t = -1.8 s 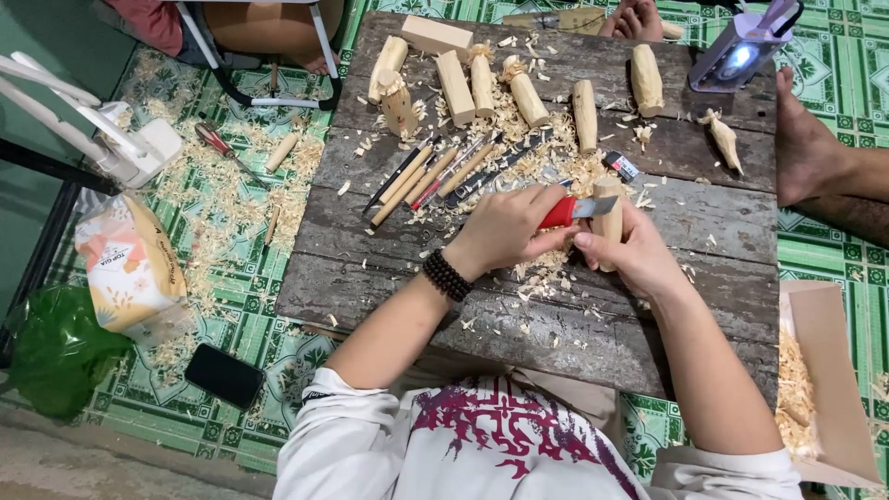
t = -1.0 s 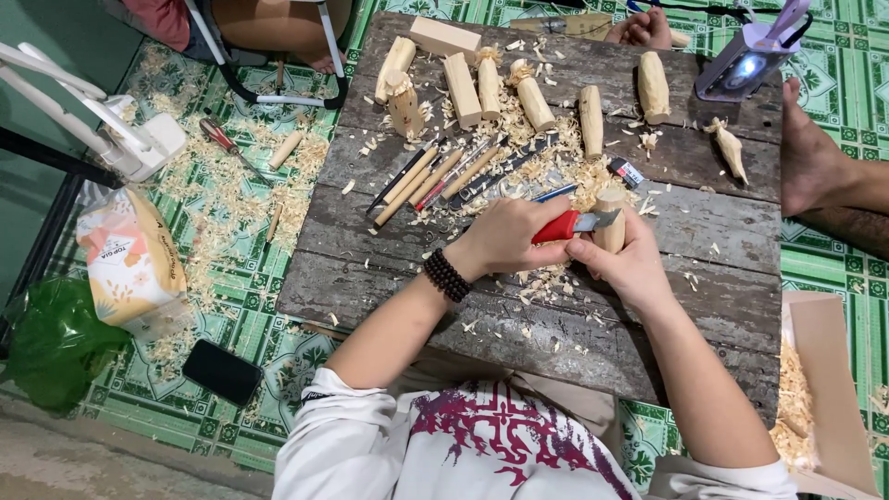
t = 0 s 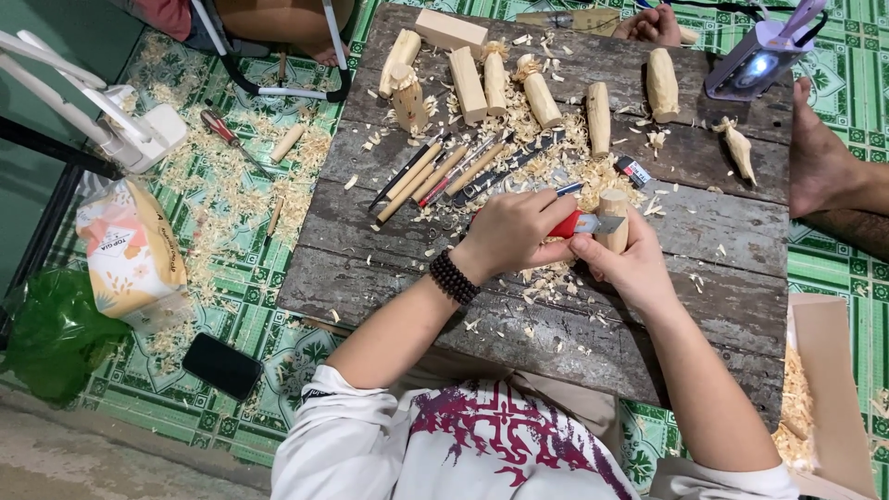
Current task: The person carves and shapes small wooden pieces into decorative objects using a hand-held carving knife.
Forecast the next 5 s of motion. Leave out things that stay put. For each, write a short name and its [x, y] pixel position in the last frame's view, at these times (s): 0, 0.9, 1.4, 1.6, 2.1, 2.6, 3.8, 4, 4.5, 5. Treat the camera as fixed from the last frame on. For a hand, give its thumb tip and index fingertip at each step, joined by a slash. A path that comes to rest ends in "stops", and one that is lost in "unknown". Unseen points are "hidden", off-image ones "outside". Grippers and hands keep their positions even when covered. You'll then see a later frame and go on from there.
left hand: [584, 245]/[575, 203] [579, 236]/[573, 203] [565, 224]/[560, 202] [568, 218]/[559, 204] [561, 209]/[558, 206] [560, 206]/[558, 208] [557, 205]/[556, 208] [556, 202]/[556, 207] [554, 235]/[562, 219] [553, 231]/[551, 212]
right hand: [575, 240]/[594, 220] [567, 235]/[592, 226] [572, 231]/[593, 230] [565, 236]/[596, 230] [568, 225]/[593, 227] [561, 229]/[590, 226] [567, 229]/[591, 214] [567, 224]/[591, 211] [580, 233]/[587, 227] [569, 248]/[585, 223]

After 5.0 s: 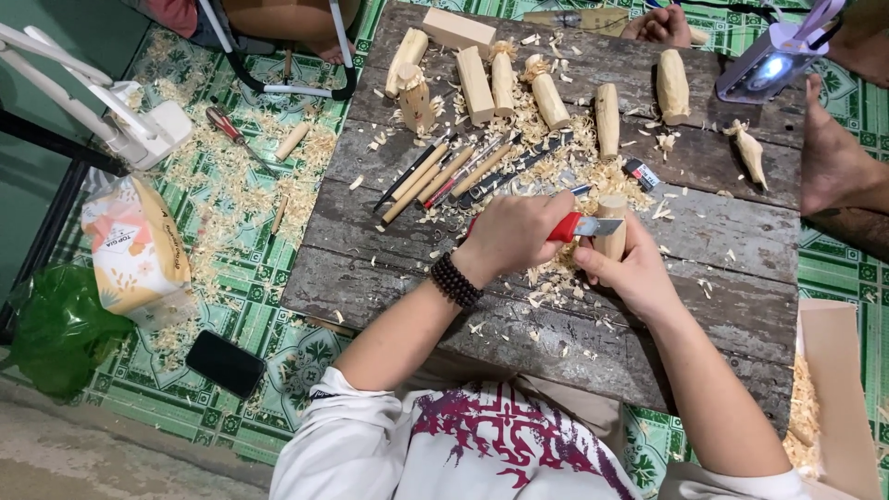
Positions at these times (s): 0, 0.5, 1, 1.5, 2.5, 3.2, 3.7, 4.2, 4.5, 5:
red-handled carving knife: [567, 226] [569, 223] [574, 223] [574, 221] [572, 223] [574, 216] [575, 212] [574, 205] [560, 211] [567, 219]
left hand: [558, 234]/[556, 215] [558, 227]/[556, 207] [567, 224]/[559, 209] [561, 221]/[559, 206] [561, 227]/[559, 211] [567, 215]/[553, 211] [554, 200]/[555, 210] [569, 211]/[561, 199] [555, 220]/[551, 203] [565, 225]/[553, 207]
right hand: [573, 251]/[590, 226] [568, 249]/[591, 229] [566, 238]/[595, 228] [569, 236]/[598, 230] [567, 234]/[597, 229] [566, 231]/[591, 227] [574, 222]/[590, 231] [593, 215]/[602, 221] [593, 219]/[591, 221] [561, 236]/[589, 222]

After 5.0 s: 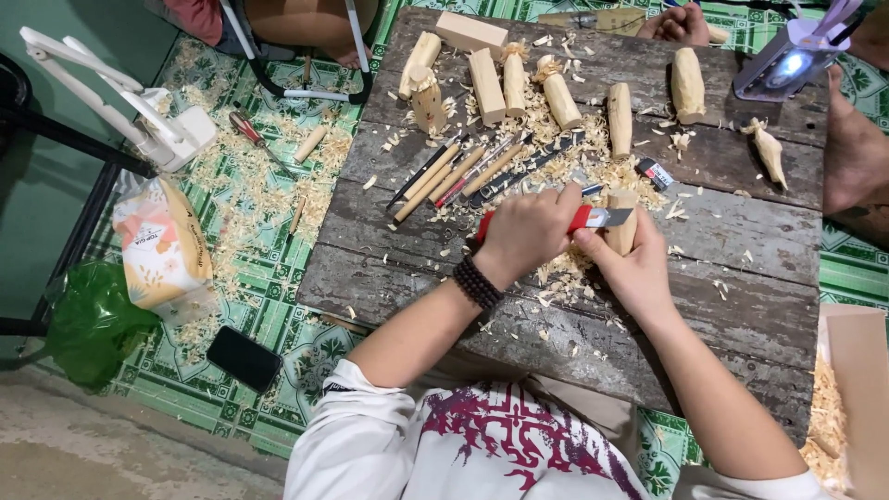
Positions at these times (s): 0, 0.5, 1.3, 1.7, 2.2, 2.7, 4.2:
red-handled carving knife: [578, 217] [587, 208] [586, 214] [591, 211] [586, 203] [550, 195] [555, 200]
left hand: [576, 223]/[564, 205] [583, 203]/[567, 207] [583, 219]/[570, 211] [571, 196]/[572, 211] [573, 214]/[569, 201] [572, 185]/[565, 194] [581, 195]/[569, 217]
right hand: [572, 233]/[599, 220] [588, 218]/[611, 218] [578, 225]/[607, 223] [593, 216]/[612, 228] [590, 213]/[600, 228] [620, 211]/[628, 197] [605, 216]/[614, 204]

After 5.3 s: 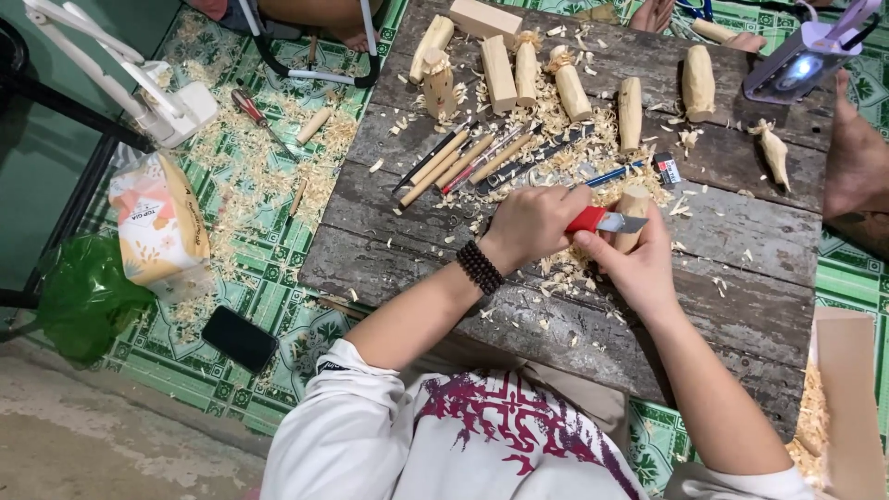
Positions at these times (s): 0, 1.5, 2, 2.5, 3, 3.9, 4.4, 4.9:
red-handled carving knife: [588, 218] [592, 214] [593, 208] [595, 204] [586, 217] [591, 209] [596, 197] [586, 211]
left hand: [582, 219]/[578, 201] [571, 214]/[572, 202] [577, 210]/[568, 201] [586, 209]/[571, 200] [571, 220]/[567, 205] [574, 200]/[565, 203] [575, 199]/[572, 195] [562, 213]/[563, 201]
right hand: [578, 231]/[611, 210] [579, 223]/[618, 220] [581, 223]/[609, 221] [596, 211]/[611, 230] [574, 227]/[609, 219] [585, 222]/[611, 224] [598, 207]/[609, 226] [584, 225]/[616, 217]

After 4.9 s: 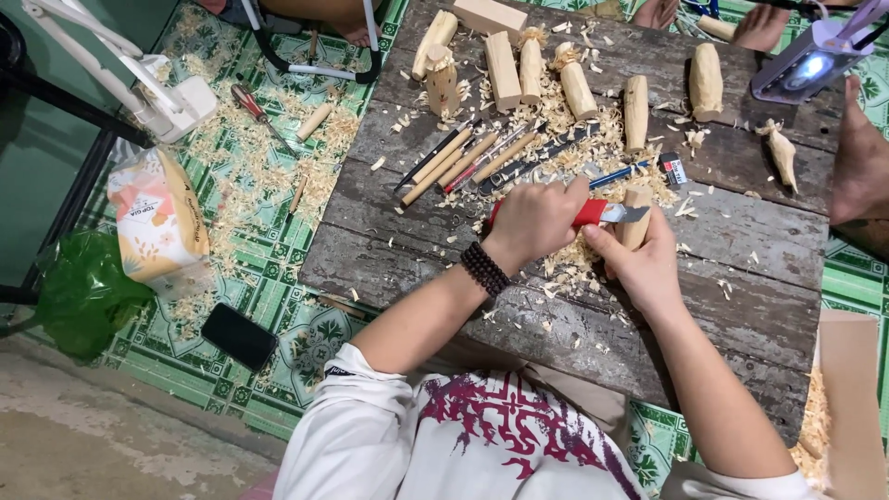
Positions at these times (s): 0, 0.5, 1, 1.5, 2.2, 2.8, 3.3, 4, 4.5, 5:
red-handled carving knife: [589, 211] [598, 211] [601, 212] [584, 199] [589, 216] [596, 210] [573, 196] [581, 222] stops
left hand: [564, 213]/[566, 201] [580, 201]/[572, 207] [576, 197]/[574, 209] [566, 201]/[564, 192] [566, 209]/[568, 201] [575, 199]/[572, 203] [563, 200]/[560, 187] [565, 224]/[569, 205] [565, 220]/[566, 204] [559, 219]/[562, 203]
right hand: [588, 225]/[620, 217] [592, 220]/[620, 221] [599, 225]/[621, 231] [607, 214]/[619, 220] [590, 231]/[616, 225] [594, 215]/[614, 230] [609, 216]/[611, 218] [599, 230]/[607, 220] stops

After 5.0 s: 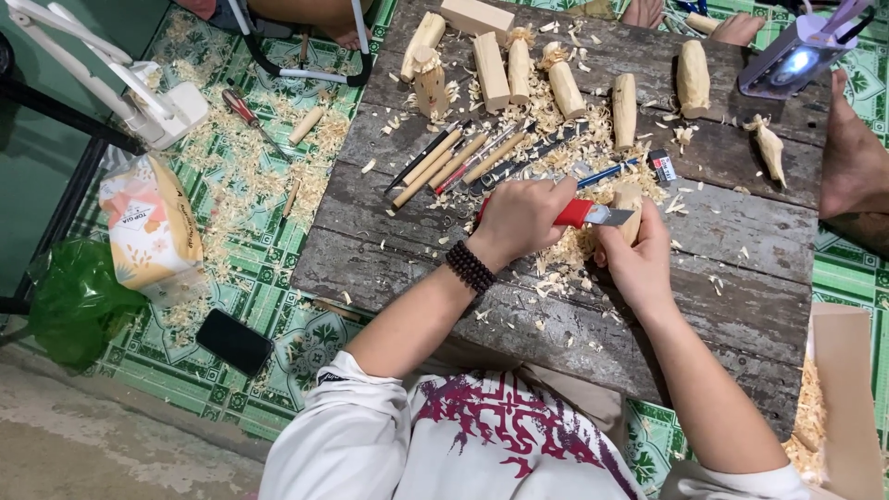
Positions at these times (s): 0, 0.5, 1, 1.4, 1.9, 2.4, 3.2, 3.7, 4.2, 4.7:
red-handled carving knife: [574, 212] [574, 205] [577, 211] [578, 206] [588, 203] [595, 206] [585, 204] [576, 204] [579, 206] [595, 205]
faceted pale wooden peg: [624, 218] [626, 218] [624, 217] [623, 216] [626, 217] [628, 221] [625, 222] [627, 224] [651, 225] [647, 228]
left hand: [556, 215]/[558, 199] [558, 207]/[562, 192] [560, 215]/[562, 198] [559, 212]/[557, 198] [569, 201]/[563, 201] [570, 193]/[572, 201] [588, 216]/[571, 195] [567, 211]/[565, 193] [571, 202]/[569, 187] [581, 205]/[576, 191]
right hand: [602, 224]/[610, 211] [601, 212]/[609, 211] [598, 218]/[606, 213] [580, 224]/[610, 206] [584, 218]/[616, 211] [594, 214]/[616, 214] [586, 218]/[617, 207] [604, 216]/[615, 207] [607, 217]/[635, 209] [612, 208]/[644, 193]

